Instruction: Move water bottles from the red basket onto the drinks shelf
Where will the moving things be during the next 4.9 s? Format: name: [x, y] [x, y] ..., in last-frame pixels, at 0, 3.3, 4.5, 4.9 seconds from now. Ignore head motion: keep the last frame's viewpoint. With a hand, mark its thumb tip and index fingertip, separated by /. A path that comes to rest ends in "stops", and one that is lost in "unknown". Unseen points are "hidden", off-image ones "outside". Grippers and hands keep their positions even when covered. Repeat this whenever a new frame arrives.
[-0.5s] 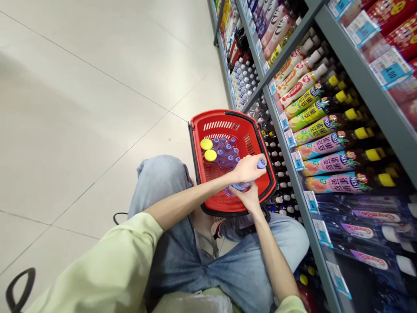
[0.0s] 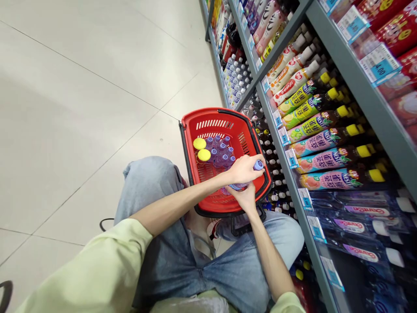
clear water bottle with purple cap: [245, 177] [401, 307] [393, 283] [394, 284]
left hand: [262, 170]/[264, 167] [234, 193]/[233, 188] unknown

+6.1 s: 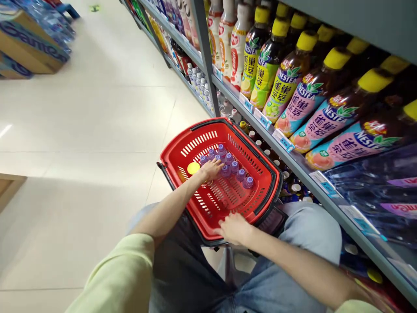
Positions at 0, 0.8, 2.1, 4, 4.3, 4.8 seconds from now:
right hand: [214, 229]/[224, 222] [225, 221]/[230, 216] stops

